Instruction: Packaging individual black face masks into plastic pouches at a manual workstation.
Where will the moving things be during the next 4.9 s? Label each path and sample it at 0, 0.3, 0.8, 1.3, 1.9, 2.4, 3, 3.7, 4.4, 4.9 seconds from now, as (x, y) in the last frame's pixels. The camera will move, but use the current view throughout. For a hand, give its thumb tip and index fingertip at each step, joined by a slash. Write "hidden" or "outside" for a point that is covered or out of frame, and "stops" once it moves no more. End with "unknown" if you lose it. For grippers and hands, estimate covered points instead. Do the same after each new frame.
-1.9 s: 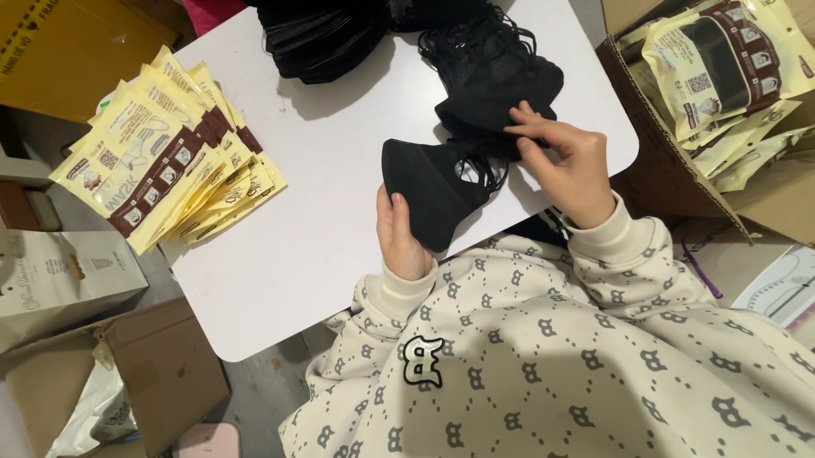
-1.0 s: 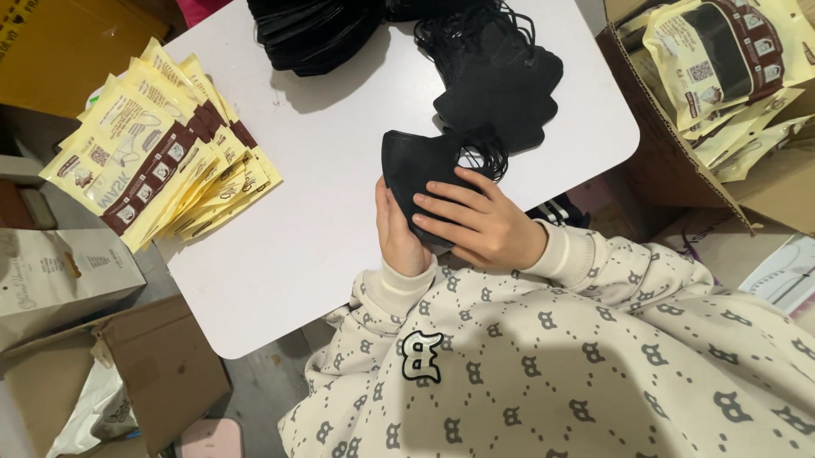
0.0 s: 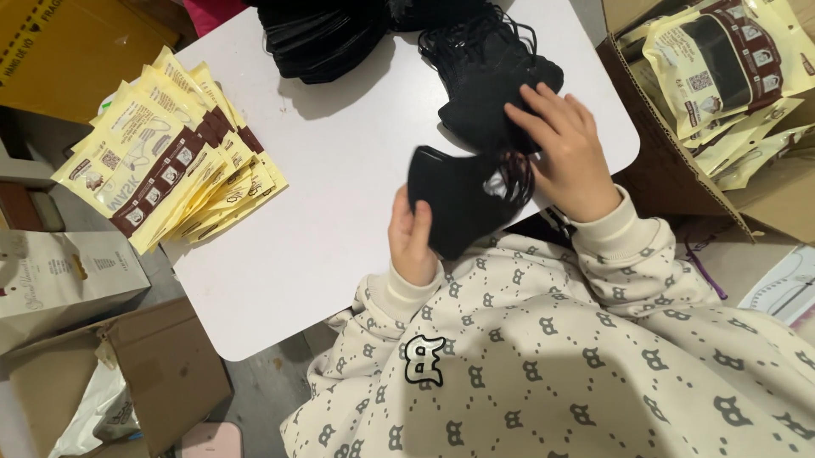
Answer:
stack of black face masks: (455, 197) (443, 190) (434, 188) (426, 188) (430, 186) (422, 185) (437, 188) (444, 192) (441, 189) (438, 188)
black face mask: (494, 107) (494, 107) (494, 107) (490, 101) (537, 136) (437, 180) hidden hidden hidden hidden
left hand: (419, 202)/(422, 176) (411, 196)/(409, 169) (403, 196)/(403, 170) (397, 196)/(398, 170) (400, 193)/(398, 169) (390, 196)/(397, 171) (400, 196)/(406, 169) (404, 197)/(412, 170) (401, 194)/(407, 170) (399, 195)/(404, 170)
right hand: (519, 145)/(510, 106) (509, 154)/(506, 113) (507, 140)/(503, 112) (513, 147)/(501, 123) (575, 151)/(573, 162) (438, 233)/(414, 221) (448, 260)/(430, 178) (464, 254)/(438, 154) (504, 143)/(500, 97) (512, 138)/(502, 107)

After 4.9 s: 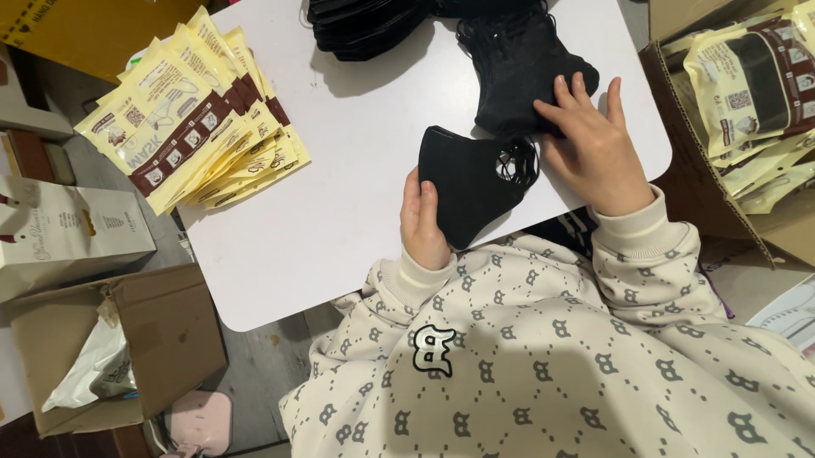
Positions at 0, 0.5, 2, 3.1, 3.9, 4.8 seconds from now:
stack of black face masks: (465, 181) (442, 177) (467, 188) (464, 182) (464, 181) (457, 178)
black face mask: (528, 89) (535, 84) (466, 186) hidden hidden hidden
black face mask: hidden hidden (526, 85) (529, 85) (539, 95) (464, 174)
left hand: (426, 183)/(431, 159) (404, 184)/(405, 160) (432, 189)/(436, 160) (426, 186)/(426, 162) (426, 185)/(428, 162) (408, 190)/(412, 160)
right hand: (545, 138)/(539, 106) (577, 126)/(560, 101) (470, 249)/(458, 155) (548, 127)/(541, 101) (596, 122)/(581, 126) (454, 221)/(440, 214)

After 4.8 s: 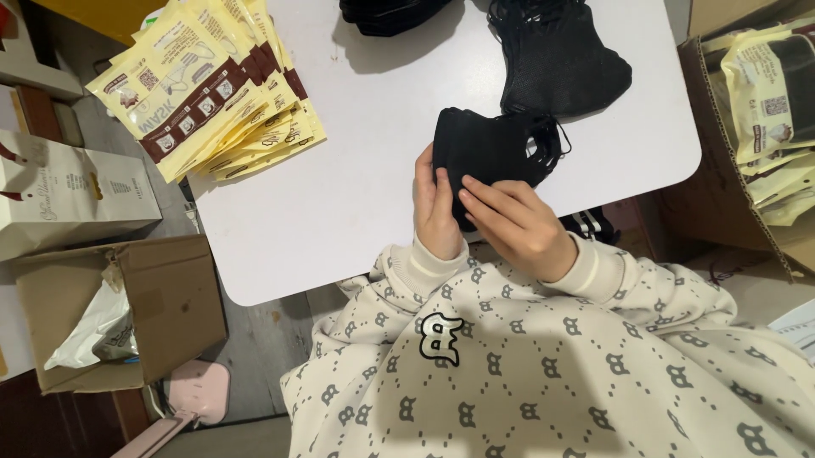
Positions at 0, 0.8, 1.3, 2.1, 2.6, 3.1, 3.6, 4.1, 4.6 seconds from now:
stack of black face masks: (478, 162) (489, 178) (482, 168) (484, 168) (486, 167) (477, 162) (485, 157) (487, 179) (491, 178)
black face mask: (562, 69) (562, 69) (562, 69) (561, 61) (613, 95) (499, 156) (488, 156) hidden hidden
left hand: (425, 171)/(431, 141) (467, 176)/(462, 145) (450, 169)/(442, 144) (453, 170)/(444, 143) (452, 170)/(444, 143) (442, 170)/(436, 141) (427, 172)/(436, 142) (456, 176)/(455, 144) (458, 177)/(456, 146)
right hand: (471, 206)/(458, 197) (495, 218)/(497, 130) (560, 126)/(575, 70) (591, 112)/(576, 86) (632, 104)/(621, 106) (472, 213)/(467, 201) (460, 234)/(451, 205) (498, 227)/(490, 128) (495, 232)/(499, 119)

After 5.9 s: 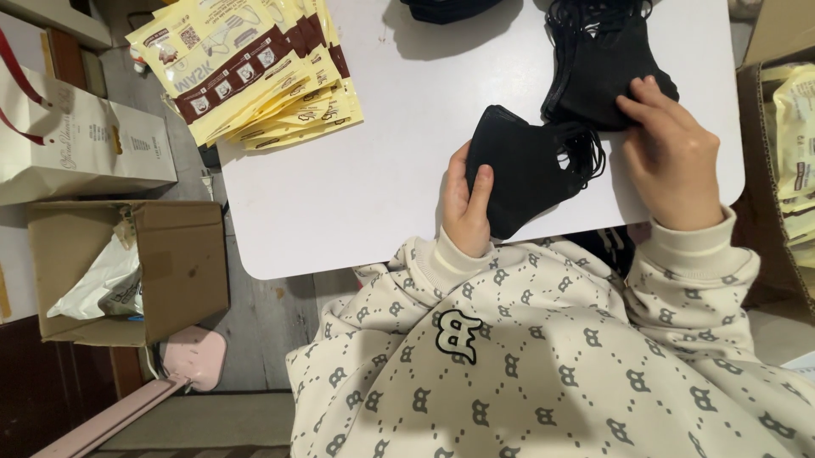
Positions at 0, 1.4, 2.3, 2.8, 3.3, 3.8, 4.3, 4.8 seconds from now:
stack of black face masks: (521, 167) (520, 162) (526, 175) (511, 161) (512, 161) (514, 162) (503, 156) (500, 155)
black face mask: (607, 76) (523, 160) hidden hidden hidden hidden hidden hidden
black face mask: hidden (607, 78) (607, 78) (607, 78) (606, 74) (666, 127) (524, 157) (520, 155)
left hand: (483, 168)/(478, 139) (463, 167)/(473, 137) (502, 174)/(490, 138) (478, 166)/(463, 135) (479, 167)/(464, 136) (482, 166)/(467, 135) (469, 166)/(458, 130) (461, 163)/(451, 129)
right hand: (638, 130)/(620, 100) (513, 222)/(488, 211) (532, 253)/(557, 123) (606, 129)/(610, 104) (643, 121)/(623, 107) (679, 161)/(669, 177) (508, 202)/(495, 198) (501, 217)/(491, 207)

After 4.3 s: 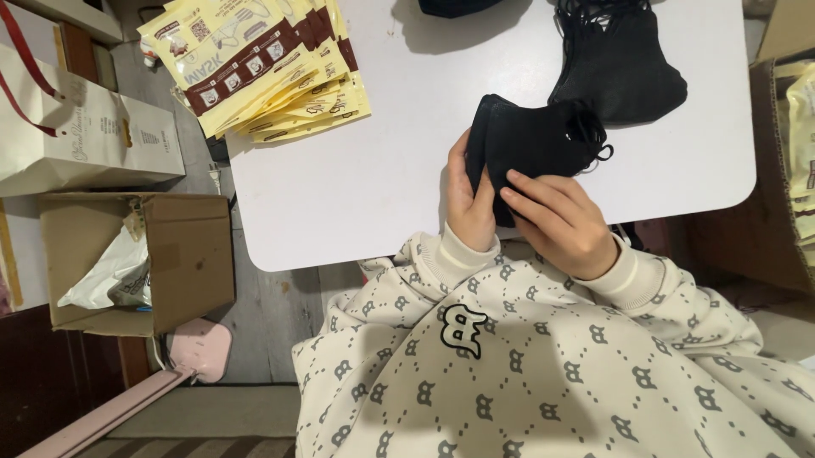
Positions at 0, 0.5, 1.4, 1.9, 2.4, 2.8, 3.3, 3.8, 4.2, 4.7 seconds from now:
stack of black face masks: (509, 153) (507, 152) (518, 153) (533, 176) (519, 163) (522, 162) (525, 162) (509, 162) (509, 156) (518, 152)
black face mask: (618, 73) (618, 73) (618, 73) (618, 73) (618, 73) (614, 70) (673, 113) (536, 156) (524, 150) (522, 151)
left hand: (475, 162)/(465, 126) (467, 159)/(458, 125) (475, 159)/(465, 126) (515, 173)/(508, 134) (484, 165)/(474, 133) (487, 164)/(479, 133) (490, 164)/(479, 132) (483, 165)/(472, 128) (471, 162)/(463, 127) (462, 161)/(464, 128)
right hand: (514, 199)/(501, 195) (507, 213)/(497, 203) (492, 238)/(493, 208) (536, 229)/(552, 122) (603, 135)/(624, 85) (638, 114)/(628, 98) (691, 147)/(685, 173) (527, 195)/(517, 192) (508, 217)/(496, 198) (500, 229)/(492, 204)

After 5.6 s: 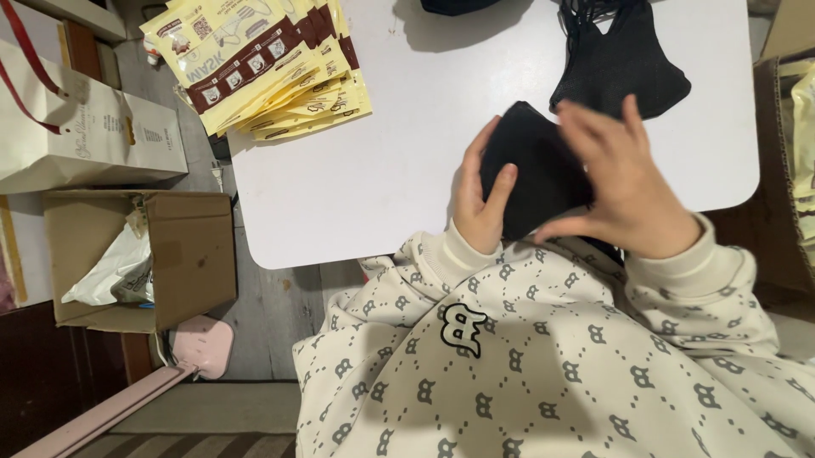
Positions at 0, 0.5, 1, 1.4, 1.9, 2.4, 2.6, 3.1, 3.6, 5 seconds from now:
stack of black face masks: (532, 169) (515, 156) (517, 156) (518, 155) (518, 153) (504, 153) (504, 154) (520, 152) stops
black face mask: (621, 67) (621, 67) (617, 69) (615, 66) (649, 72) (538, 152) (533, 153) (523, 150) (524, 150) hidden
left hand: (507, 166)/(492, 123) (483, 158)/(463, 126) (485, 157)/(468, 124) (486, 156)/(467, 122) (486, 155)/(469, 121) (475, 155)/(457, 116) (474, 155)/(458, 117) (449, 157)/(458, 119) (478, 158)/(467, 117) (481, 159)/(472, 125)
right hand: (540, 240)/(565, 114) (615, 123)/(624, 98) (630, 114)/(630, 111) (640, 117)/(636, 109) (702, 102)/(697, 108) (516, 202)/(499, 181) (517, 208)/(498, 188) (507, 224)/(487, 195) (507, 225)/(493, 192) (611, 131)/(623, 88)

